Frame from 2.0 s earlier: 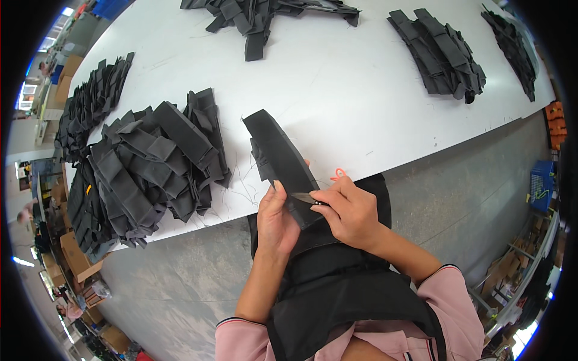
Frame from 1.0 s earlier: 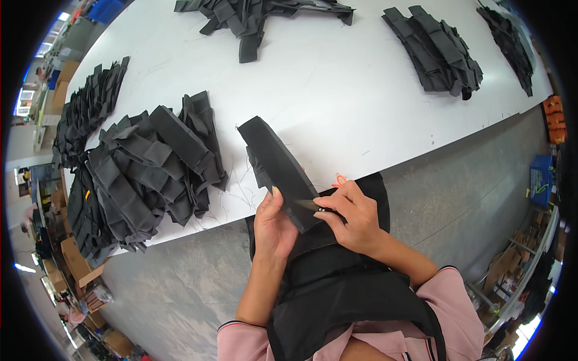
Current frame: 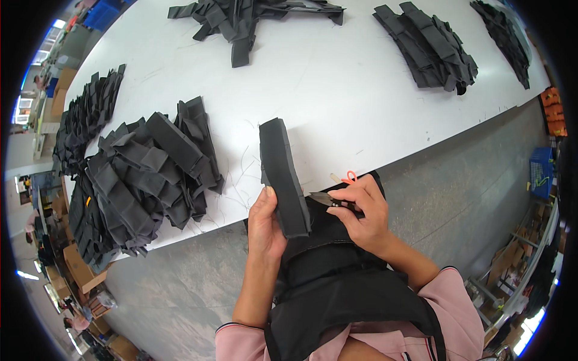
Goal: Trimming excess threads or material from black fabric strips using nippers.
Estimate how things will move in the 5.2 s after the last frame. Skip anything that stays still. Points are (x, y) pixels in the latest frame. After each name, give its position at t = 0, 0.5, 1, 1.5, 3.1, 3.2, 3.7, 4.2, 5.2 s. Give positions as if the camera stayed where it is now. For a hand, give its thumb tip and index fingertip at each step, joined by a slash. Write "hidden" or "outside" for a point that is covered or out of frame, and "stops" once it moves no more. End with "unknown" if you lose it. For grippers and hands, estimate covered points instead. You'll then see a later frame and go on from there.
black fabric strip with loops: (283, 176) (277, 188) (283, 192) (283, 192) (295, 204) (296, 205) (300, 207) (304, 209) (307, 208)
thread nippers with orange loop: (334, 202) (306, 214) (295, 225) (307, 222) (331, 187) (326, 188) (317, 194) (325, 184) (332, 168)
left hand: (270, 189)/(284, 178) (279, 192)/(287, 202) (283, 194)/(292, 208) (285, 194)/(294, 206) (289, 196)/(292, 183) (290, 196)/(294, 185) (300, 200)/(301, 190) (305, 202)/(305, 192) (304, 185)/(305, 168)
right hand: (333, 204)/(334, 195) (307, 221)/(308, 208) (297, 230)/(295, 218) (302, 232)/(302, 215) (329, 192)/(324, 178) (330, 192)/(324, 179) (321, 200)/(319, 186) (321, 194)/(322, 175) (330, 174)/(328, 163)

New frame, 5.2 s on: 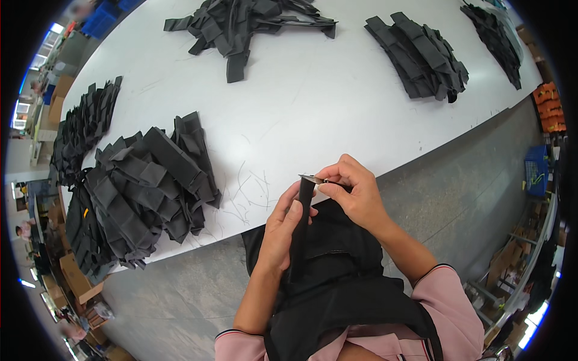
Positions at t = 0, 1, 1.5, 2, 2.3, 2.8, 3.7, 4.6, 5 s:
black fabric strip with loops: (302, 221) (293, 202) (296, 201) (308, 205) (298, 222) (298, 222) (296, 224) (300, 225) (303, 225)
thread nippers with orange loop: (325, 182) (331, 192) (326, 191) (332, 171) (316, 176) (321, 204) (324, 206) (314, 209) (314, 209)
left hand: (298, 199)/(299, 183) (304, 211)/(302, 187) (305, 210)/(296, 189) (317, 228)/(282, 179) (298, 208)/(301, 201) (298, 208)/(300, 203) (296, 212)/(297, 205) (302, 215)/(302, 204) (305, 216)/(303, 205)
right hand: (323, 188)/(321, 177) (328, 193)/(324, 187) (324, 190)/(318, 186) (316, 175)/(313, 177) (303, 180)/(302, 177) (325, 208)/(323, 196) (324, 208)/(323, 197) (316, 213)/(315, 202) (317, 213)/(314, 203)

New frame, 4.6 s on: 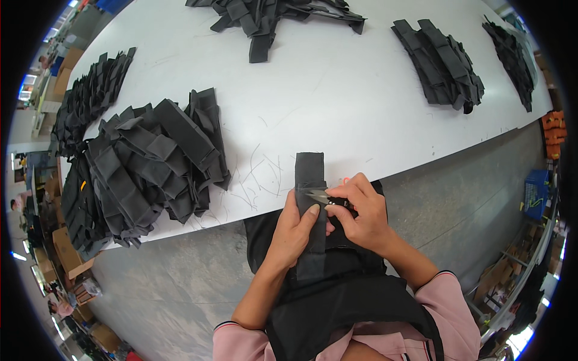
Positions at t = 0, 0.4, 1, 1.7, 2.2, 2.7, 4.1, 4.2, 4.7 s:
black fabric strip with loops: (312, 215) (315, 215) (315, 217) (315, 217) (312, 213) (311, 212) (310, 201) stops
thread nippers with orange loop: (331, 199) (330, 199) (333, 201) (333, 202) (333, 201) (330, 228) (340, 189) (341, 190) (331, 187)
left hand: (316, 204)/(316, 194) (318, 206)/(317, 194) (322, 211)/(324, 201) (321, 211)/(322, 199) (319, 206)/(318, 197) (319, 214)/(311, 204) (318, 210)/(307, 184) stops
right hand: (331, 204)/(333, 192) (331, 204)/(331, 193) (335, 206)/(335, 194) (334, 205)/(333, 194) (319, 206)/(323, 198) (318, 226)/(323, 222) (342, 195)/(343, 181) (342, 195)/(343, 182) (334, 190)/(333, 177)

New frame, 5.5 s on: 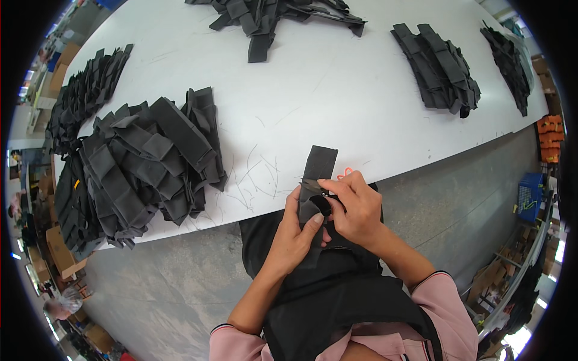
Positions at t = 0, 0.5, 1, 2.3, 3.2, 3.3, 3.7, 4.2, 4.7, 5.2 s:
black fabric strip with loops: (313, 204) (308, 196) (295, 193) (295, 193) (305, 204) (305, 204) (308, 209) (309, 210) (282, 186) (282, 178)
thread nippers with orange loop: (323, 190) (337, 176) (330, 211) (328, 206) (318, 212) (318, 213) (317, 219) (319, 221) (332, 208) (324, 233)
left hand: (322, 214)/(307, 187) (313, 203)/(310, 187) (294, 199)/(302, 186) (293, 200)/(301, 187) (308, 217)/(304, 200) (308, 219)/(301, 200) (314, 226)/(308, 205) (316, 228)/(310, 209) (282, 190)/(287, 179) (278, 174)/(284, 168)
right hand: (328, 197)/(326, 182) (333, 183)/(333, 171) (331, 217)/(331, 202) (329, 213)/(325, 196) (324, 220)/(319, 207) (324, 220)/(318, 207) (322, 225)/(317, 212) (326, 224)/(320, 215) (332, 215)/(327, 202) (327, 239)/(324, 226)

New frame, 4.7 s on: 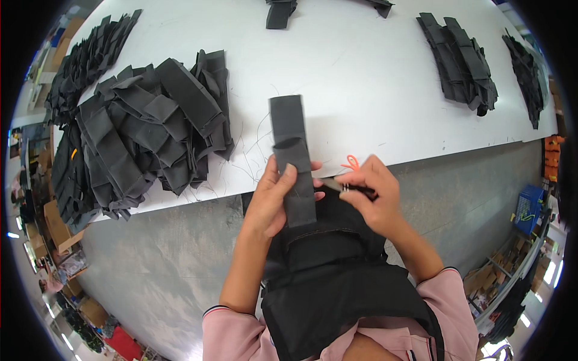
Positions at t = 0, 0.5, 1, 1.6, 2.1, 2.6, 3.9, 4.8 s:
black fabric strip with loops: (294, 160) (293, 151) (292, 152) (288, 149) (292, 149) (293, 151) (296, 159) (297, 161)
thread nippers with orange loop: (345, 187) (334, 213) (342, 213) (330, 216) (320, 216) (329, 218) (340, 198) (337, 201)
left hand: (294, 163)/(298, 152) (290, 145)/(297, 141) (286, 146)/(294, 144) (281, 145)/(291, 142) (286, 145)/(295, 142) (284, 145)/(299, 142) (292, 145)/(298, 145) (292, 148)/(302, 146)
right hand: (344, 195)/(341, 180) (337, 220)/(336, 206) (341, 218)/(341, 205) (332, 222)/(329, 209) (324, 224)/(318, 209) (330, 222)/(326, 210) (343, 204)/(341, 189) (339, 209)/(337, 192)

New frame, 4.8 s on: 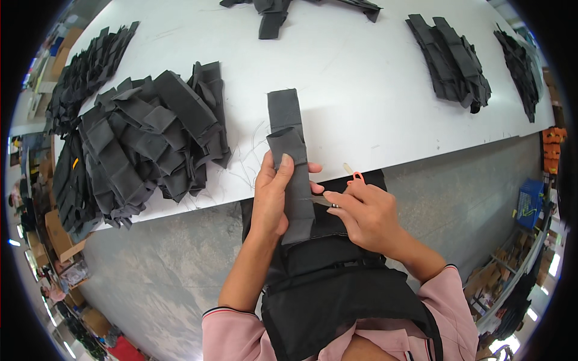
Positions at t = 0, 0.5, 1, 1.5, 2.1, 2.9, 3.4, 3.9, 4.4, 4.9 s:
black fabric strip with loops: (293, 165) (290, 160) (284, 159) (288, 162) (307, 178) (304, 204) (307, 201) (308, 207) (312, 211) (309, 206)
thread nippers with orange loop: (332, 203) (318, 208) (321, 212) (320, 208) (322, 163) (349, 180) (353, 199) (348, 196) (337, 197) (331, 190)
left hand: (287, 153)/(297, 151) (281, 154)/(297, 152) (278, 162)/(294, 159) (270, 163)/(291, 158) (315, 201)/(291, 162) (311, 204)/(307, 178) (321, 212)/(310, 180) (323, 219)/(315, 185) (327, 232)/(320, 193) (323, 218)/(315, 182)
right hand: (335, 211)/(332, 194) (322, 216)/(319, 201) (326, 219)/(323, 210) (320, 206)/(307, 185) (317, 161)/(319, 151) (343, 185)/(344, 168) (350, 206)/(353, 191) (344, 202)/(345, 186) (335, 206)/(336, 188) (328, 195)/(331, 183)

